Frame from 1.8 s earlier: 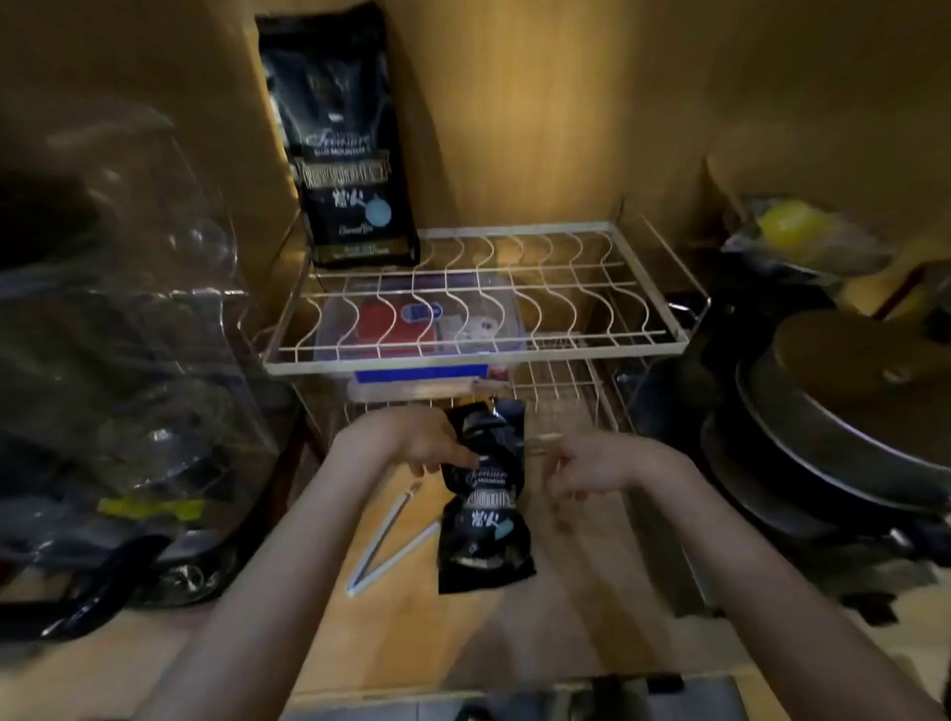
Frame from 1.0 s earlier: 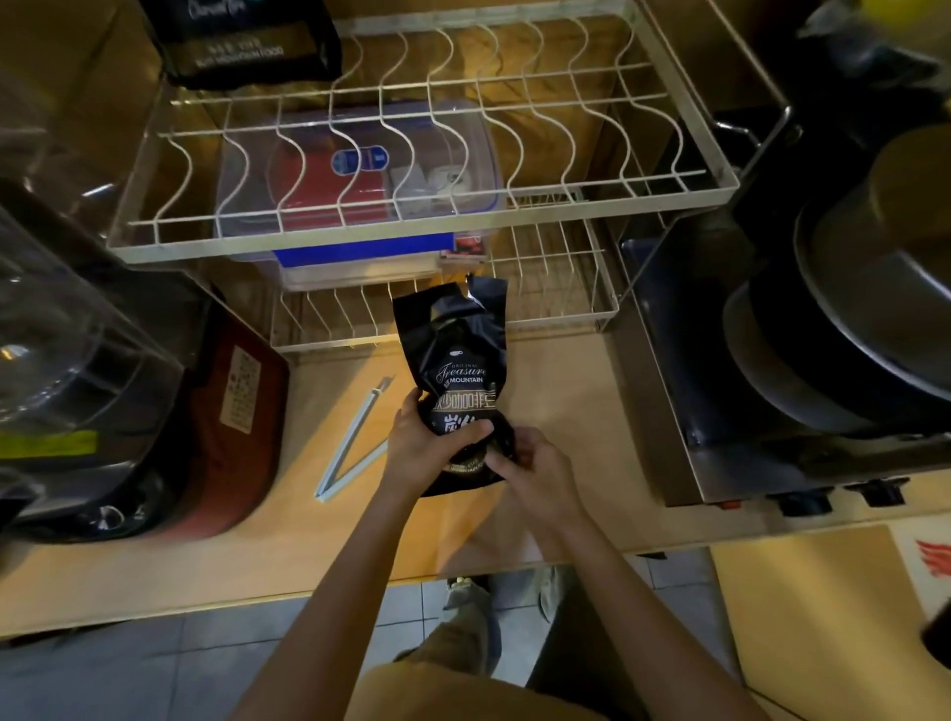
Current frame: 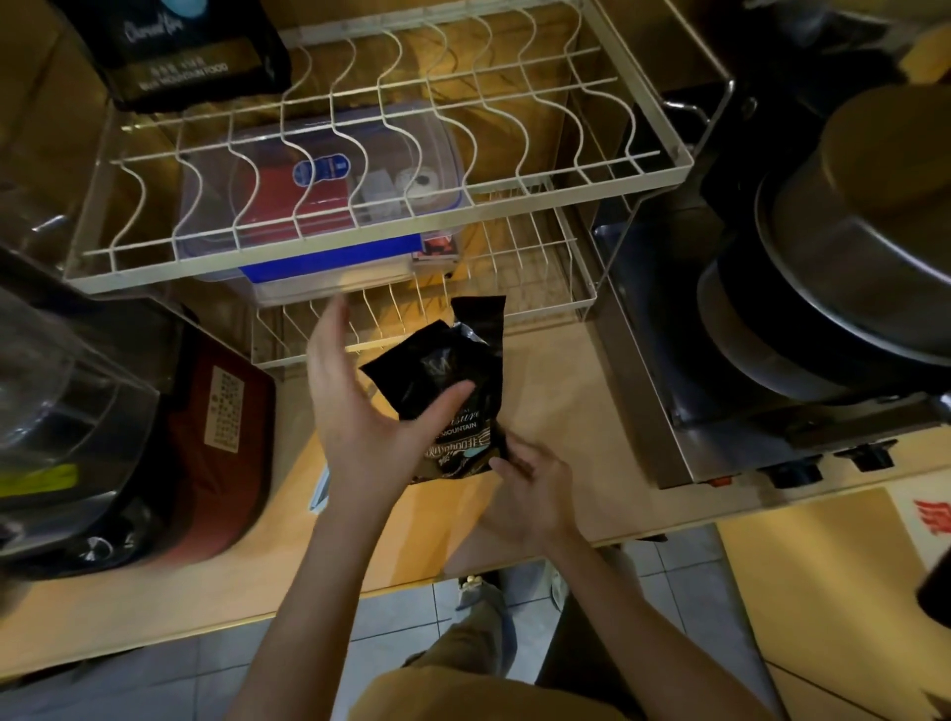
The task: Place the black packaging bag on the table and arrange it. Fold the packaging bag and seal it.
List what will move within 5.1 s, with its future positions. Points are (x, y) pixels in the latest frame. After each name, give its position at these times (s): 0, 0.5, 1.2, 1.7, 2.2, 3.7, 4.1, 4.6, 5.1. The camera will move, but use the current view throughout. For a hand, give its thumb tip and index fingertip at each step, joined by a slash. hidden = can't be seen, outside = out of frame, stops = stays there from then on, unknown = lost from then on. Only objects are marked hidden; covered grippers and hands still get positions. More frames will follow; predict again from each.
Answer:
black coffee bean bag: (449, 391) (472, 424) (442, 442) (434, 461) (439, 467) (435, 385) (435, 375) (448, 382) (463, 366)
left hand: (469, 382)/(357, 290) (492, 358)/(485, 339) (436, 388)/(440, 379) (430, 421)/(438, 409) (442, 467)/(437, 444) (435, 332)/(406, 265) (431, 486)/(394, 448) (409, 476)/(394, 464) (416, 477)/(393, 472)
right hand: (498, 462)/(501, 432) (500, 474)/(501, 452) (494, 478)/(498, 479) (484, 454)/(472, 435) (488, 442)/(479, 437) (453, 451)/(456, 369) (462, 432)/(460, 378) (464, 378)/(495, 317) (407, 447)/(398, 423)

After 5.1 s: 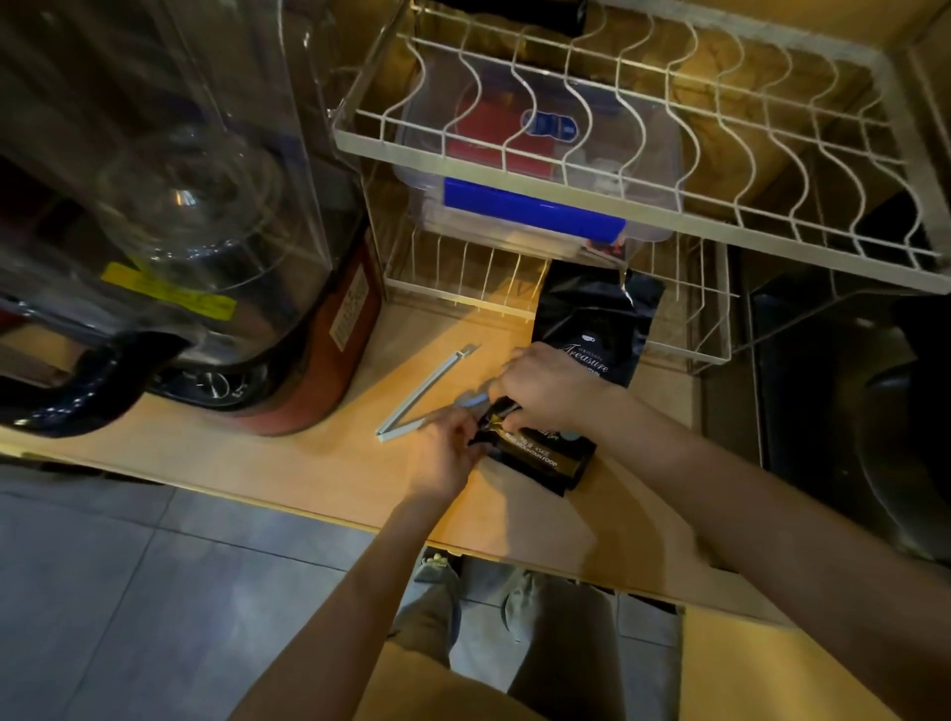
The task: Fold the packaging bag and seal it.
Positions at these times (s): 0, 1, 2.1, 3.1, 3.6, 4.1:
black coffee bean bag: (582, 369) (578, 357) (590, 419) (599, 428) (607, 446) (623, 471)
left hand: (485, 450)/(472, 435) (493, 443)/(479, 445) (524, 466)/(489, 472) (540, 418)/(525, 414) (542, 433)/(536, 434) (571, 462)/(561, 466)
right hand: (499, 419)/(495, 393) (503, 413)/(497, 409) (574, 365)/(561, 370) (560, 364)/(542, 356) (607, 373)/(590, 369) (596, 394)/(597, 392)

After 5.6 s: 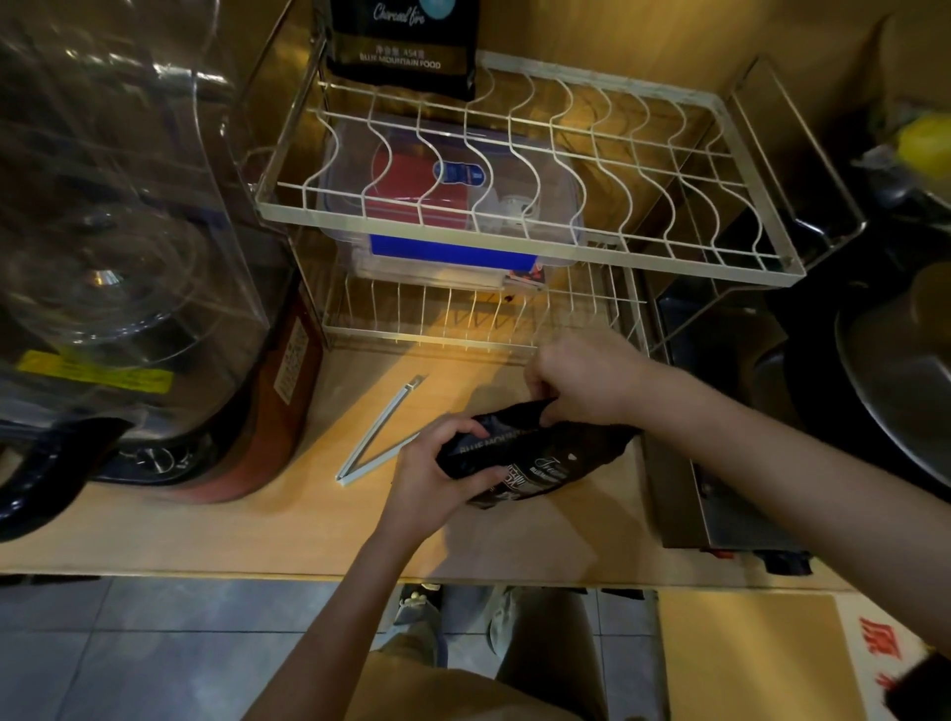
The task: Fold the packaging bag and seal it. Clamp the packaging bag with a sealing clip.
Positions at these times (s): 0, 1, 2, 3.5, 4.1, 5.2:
black coffee bean bag: (542, 450) (530, 432) (499, 413) (507, 412) (504, 423) (491, 438)
left hand: (512, 470)/(492, 436) (476, 445)/(473, 429) (466, 389)/(463, 393) (478, 400)/(482, 385) (475, 388)/(483, 364) (393, 424)/(384, 412)
right hand: (534, 412)/(528, 398) (540, 372)/(527, 365) (521, 417)/(532, 388) (538, 410)/(535, 396) (550, 399)/(546, 368) (538, 400)/(534, 393)

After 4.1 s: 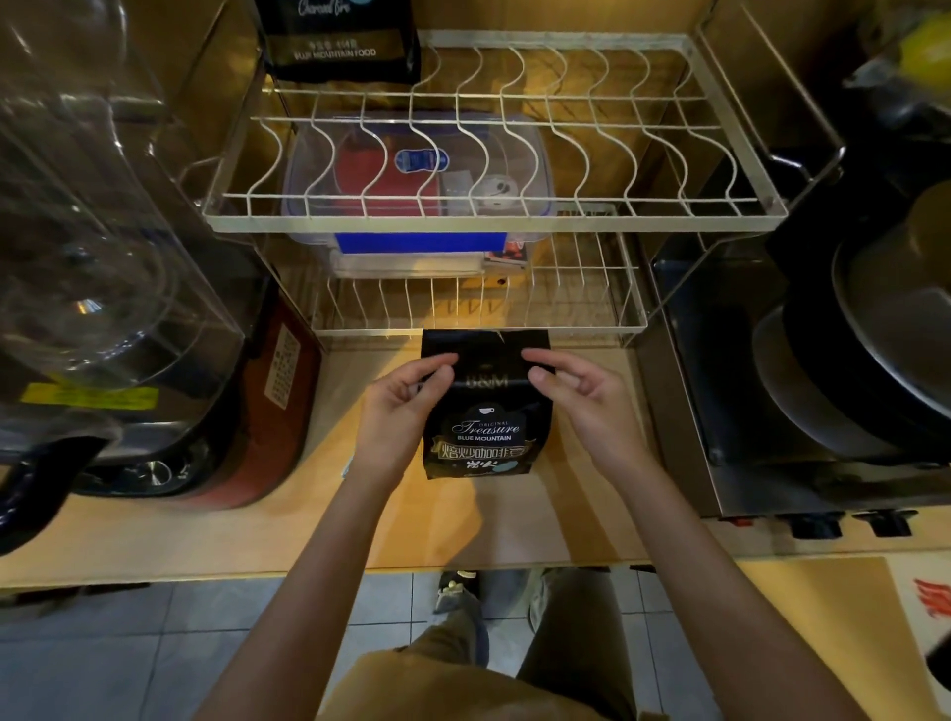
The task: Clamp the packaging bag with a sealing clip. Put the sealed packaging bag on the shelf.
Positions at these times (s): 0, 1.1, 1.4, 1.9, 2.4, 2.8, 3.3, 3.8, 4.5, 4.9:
black coffee bean bag: (486, 407) (478, 423) (476, 425) (473, 430) (471, 439) (471, 443) (476, 444) (484, 440) (484, 445) (468, 437)
light blue sealing clip: (348, 467) (348, 467) (367, 437) (338, 407) (432, 429) (458, 424) (506, 418) (560, 392) (554, 393) (508, 401)
left hand: (453, 375)/(458, 350) (383, 419)/(377, 408) (375, 484)/(365, 467) (368, 416)/(376, 401) (430, 409)/(431, 366) (429, 410)/(432, 367) (460, 407)/(468, 359) (506, 394)/(519, 374) (505, 394)/(511, 373) (479, 449)/(395, 326)
right hand: (530, 379)/(523, 347) (523, 381)/(517, 374) (518, 378)/(513, 374) (516, 383)/(510, 380) (509, 388)/(511, 376) (523, 413)/(514, 359) (525, 415)/(518, 376) (531, 401)/(524, 370) (511, 422)/(527, 369) (493, 495)/(493, 427)

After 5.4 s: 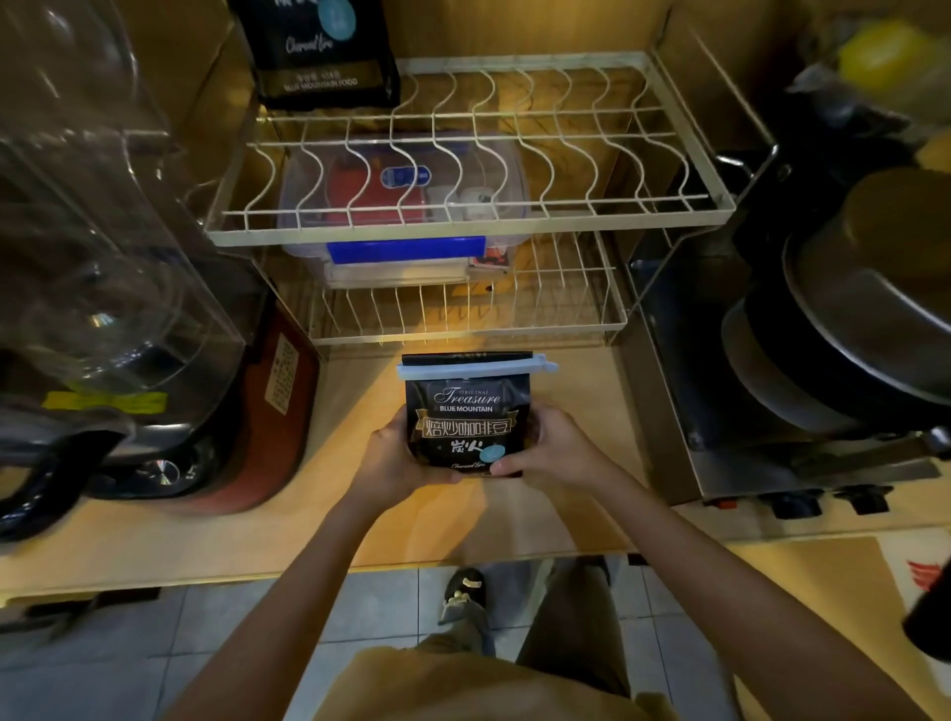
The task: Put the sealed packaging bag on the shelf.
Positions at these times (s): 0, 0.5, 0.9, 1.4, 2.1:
black coffee bean bag: (468, 416) (508, 193) outside outside outside
light blue sealing clip: (475, 367) (537, 65) outside outside outside
left hand: (461, 484)/(436, 411) (475, 313)/(445, 189) outside (456, 30)/outside (464, 2)/outside
right hand: (490, 479)/(492, 413) (538, 302)/(546, 194) (542, 4)/outside (488, 36)/outside (482, 6)/outside

